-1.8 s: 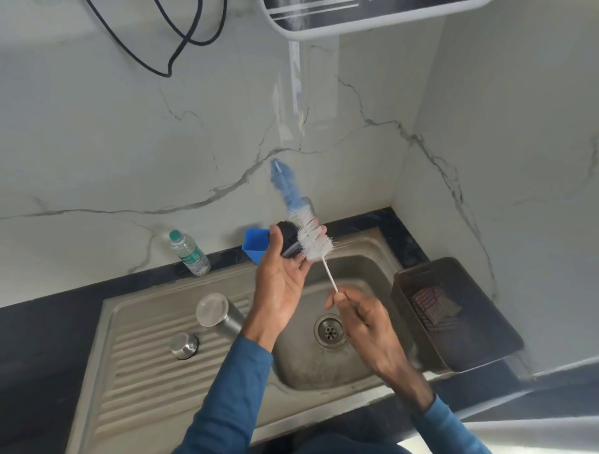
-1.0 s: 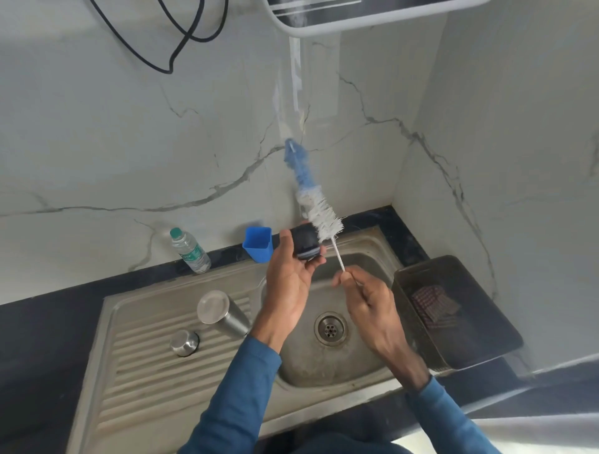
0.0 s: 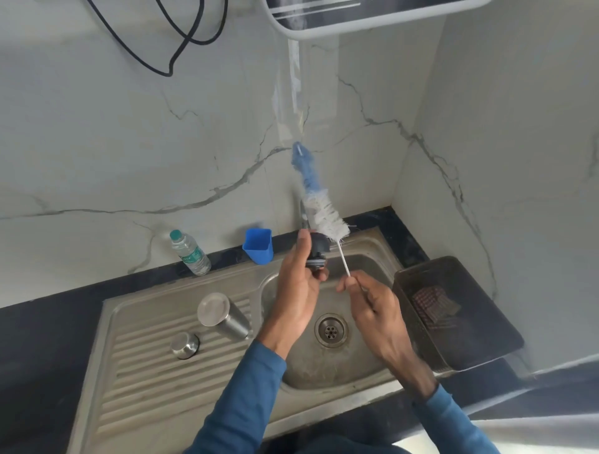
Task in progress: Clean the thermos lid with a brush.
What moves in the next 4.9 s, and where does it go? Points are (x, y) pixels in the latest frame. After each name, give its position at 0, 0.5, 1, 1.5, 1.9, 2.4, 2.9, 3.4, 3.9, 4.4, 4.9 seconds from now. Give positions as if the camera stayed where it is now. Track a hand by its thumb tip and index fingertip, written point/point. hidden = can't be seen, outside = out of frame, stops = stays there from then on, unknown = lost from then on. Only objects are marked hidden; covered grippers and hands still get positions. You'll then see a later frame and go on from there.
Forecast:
blue and white bottle brush: (331, 226) (321, 234) (312, 243) (312, 249) (318, 252) (320, 238) (315, 242) (320, 247) (323, 239) (330, 233) (329, 239)
black thermos stopper lid: (316, 249) (299, 250) (292, 248) (286, 250) (296, 248) (294, 243) (289, 241) (292, 242) (303, 252) (308, 245) (298, 231)
left hand: (307, 232)/(324, 242) (286, 234)/(313, 236) (287, 226)/(303, 227) (273, 237)/(294, 233) (297, 230)/(303, 228) (275, 236)/(295, 235) (286, 230)/(296, 229) (300, 235)/(297, 232) (318, 251)/(311, 237) (311, 242)/(315, 234) (283, 222)/(308, 223)
right hand: (353, 283)/(341, 292) (344, 286)/(335, 298) (337, 293)/(330, 307) (336, 298)/(329, 311) (340, 302)/(332, 314) (343, 290)/(333, 300) (340, 294)/(333, 305) (343, 296)/(337, 311) (348, 289)/(340, 301) (352, 284)/(344, 298) (349, 291)/(340, 306)

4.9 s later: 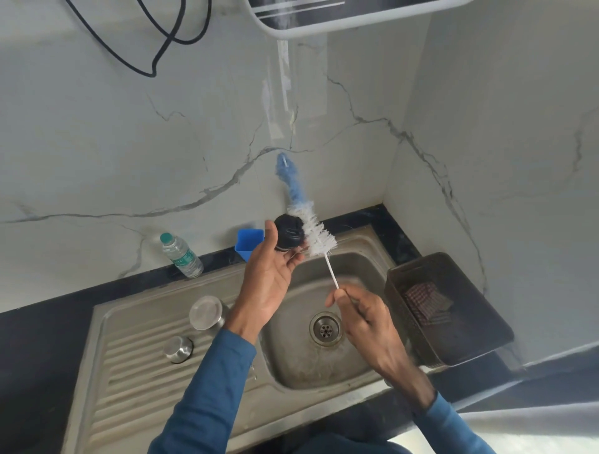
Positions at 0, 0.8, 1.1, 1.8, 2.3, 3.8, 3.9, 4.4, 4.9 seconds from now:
blue and white bottle brush: (320, 240) (312, 226) (311, 235) (311, 237) (324, 231) (350, 215) (347, 217) (368, 210) (381, 208)
black thermos stopper lid: (288, 232) (293, 238) (285, 242) (284, 239) (303, 243) (342, 262) (343, 263) (352, 264) (351, 266)
left hand: (273, 224)/(299, 224) (305, 245)/(296, 231) (303, 248)/(285, 231) (281, 235)/(286, 224) (292, 238)/(305, 235) (341, 274)/(336, 238) (339, 270)/(337, 239) (350, 278)/(339, 244) (352, 278)/(340, 249)
right hand: (340, 291)/(332, 307) (337, 276)/(328, 290) (341, 283)/(331, 288) (338, 283)/(327, 285) (346, 279)/(334, 281) (364, 257)/(350, 271) (365, 257)/(343, 266) (364, 265)/(347, 262) (353, 279)/(348, 250)

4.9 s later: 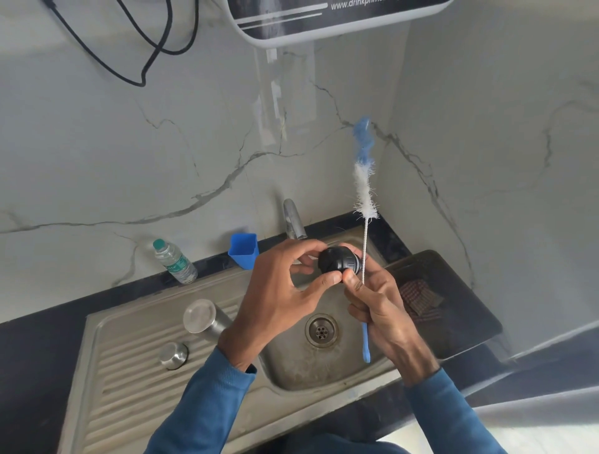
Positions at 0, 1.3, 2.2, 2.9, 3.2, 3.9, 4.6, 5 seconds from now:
blue and white bottle brush: (366, 206) (373, 213) (332, 224) (344, 214) (345, 217) (346, 213) (347, 218) (353, 222)
black thermos stopper lid: (339, 262) (328, 261) (300, 228) (327, 240) (325, 237) (322, 232) (326, 235) (337, 238)
left hand: (339, 274)/(327, 246) (336, 267)/(322, 249) (297, 223)/(301, 220) (328, 233)/(330, 219) (331, 229)/(328, 218) (334, 227)/(329, 212) (343, 234)/(330, 215) (352, 244)/(338, 217)
right hand: (341, 274)/(336, 248) (335, 286)/(343, 261) (361, 269)/(342, 268) (365, 261)/(348, 269) (363, 265)/(346, 272) (365, 263)/(348, 270) (361, 265)/(344, 273) (366, 268)/(348, 275)

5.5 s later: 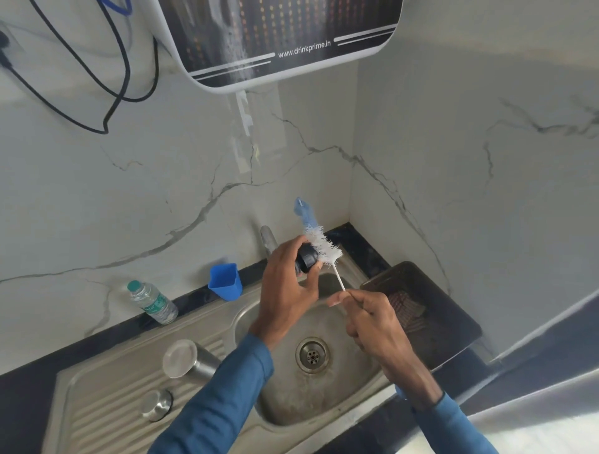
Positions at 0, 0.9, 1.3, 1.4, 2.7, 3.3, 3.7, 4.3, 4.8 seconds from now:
blue and white bottle brush: (328, 252) (322, 250) (322, 254) (322, 254) (319, 255) (303, 219) (298, 224) (302, 232) (249, 276)
black thermos stopper lid: (306, 256) (305, 268) (300, 266) (303, 269) (296, 271) (310, 283) (306, 284) (297, 299) (217, 333)
left hand: (318, 263)/(306, 238) (306, 261)/(311, 255) (303, 258)/(309, 255) (307, 262)/(314, 259) (302, 262)/(298, 258) (304, 272)/(328, 284) (304, 274)/(321, 278) (297, 285)/(310, 298) (240, 345)/(230, 319)
right hand: (349, 293)/(331, 302) (341, 293)/(324, 301) (341, 299)/(324, 306) (343, 299)/(326, 305) (343, 297)/(329, 306) (308, 294)/(314, 269) (305, 290)/(309, 267) (304, 298)/(307, 280) (264, 316)/(254, 330)

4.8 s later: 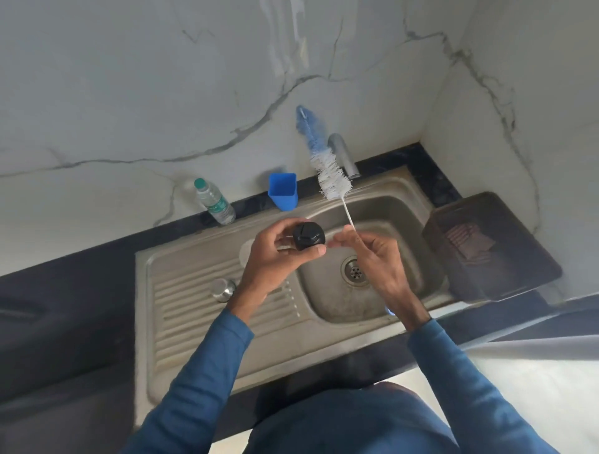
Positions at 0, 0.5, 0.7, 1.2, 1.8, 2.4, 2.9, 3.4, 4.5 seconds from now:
blue and white bottle brush: (335, 183) (273, 198) (266, 203) (272, 211) (279, 214) (287, 211) (322, 201) (395, 173) (430, 181)
black thermos stopper lid: (308, 236) (226, 253) (189, 254) (227, 282) (245, 281) stops
steel thermos cup lid: (223, 289) (223, 289) (223, 289) (223, 289) (223, 289) (217, 280) (241, 204) (333, 151) (367, 134)
left hand: (323, 251)/(311, 226) (252, 265)/(239, 235) (216, 262)/(197, 237) (242, 293)/(236, 272) (253, 292)/(247, 270) (216, 293)/(217, 268) (260, 217)/(237, 189) (320, 142)/(341, 151) (372, 122)/(367, 130)
right hand: (348, 227)/(334, 239) (279, 249)/(271, 258) (269, 255)/(261, 262) (271, 260)/(264, 268) (279, 263)/(271, 271) (288, 261)/(280, 270) (349, 234)/(332, 253) (422, 207)/(415, 216) (462, 207)/(466, 234)

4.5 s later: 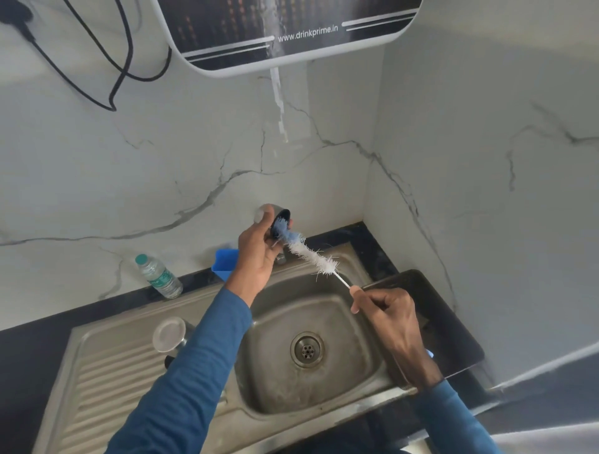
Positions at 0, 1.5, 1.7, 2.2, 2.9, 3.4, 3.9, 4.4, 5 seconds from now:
blue and white bottle brush: (323, 264) (335, 250) (328, 262) (336, 253) (320, 270) (329, 266) (341, 261) (342, 262) (325, 270)
steel thermos cup lid: (274, 221) (267, 232) (276, 224) (276, 231) (269, 227) (271, 238) (273, 236) (268, 225) (262, 218)
left hand: (273, 212)/(280, 217) (266, 222)/(270, 227) (269, 215)/(275, 218) (272, 224)/(279, 227) (271, 223)/(268, 223) (277, 236)/(270, 236) (276, 228)/(276, 237) (265, 219)/(271, 222) (266, 215)/(270, 220)
right hand: (352, 289)/(356, 315) (374, 267)/(374, 272) (358, 281)/(361, 295) (372, 272)/(374, 292) (356, 291)/(374, 322) (364, 282)/(383, 314) (376, 277)/(384, 303) (377, 278)/(381, 299) (360, 290)/(373, 318)

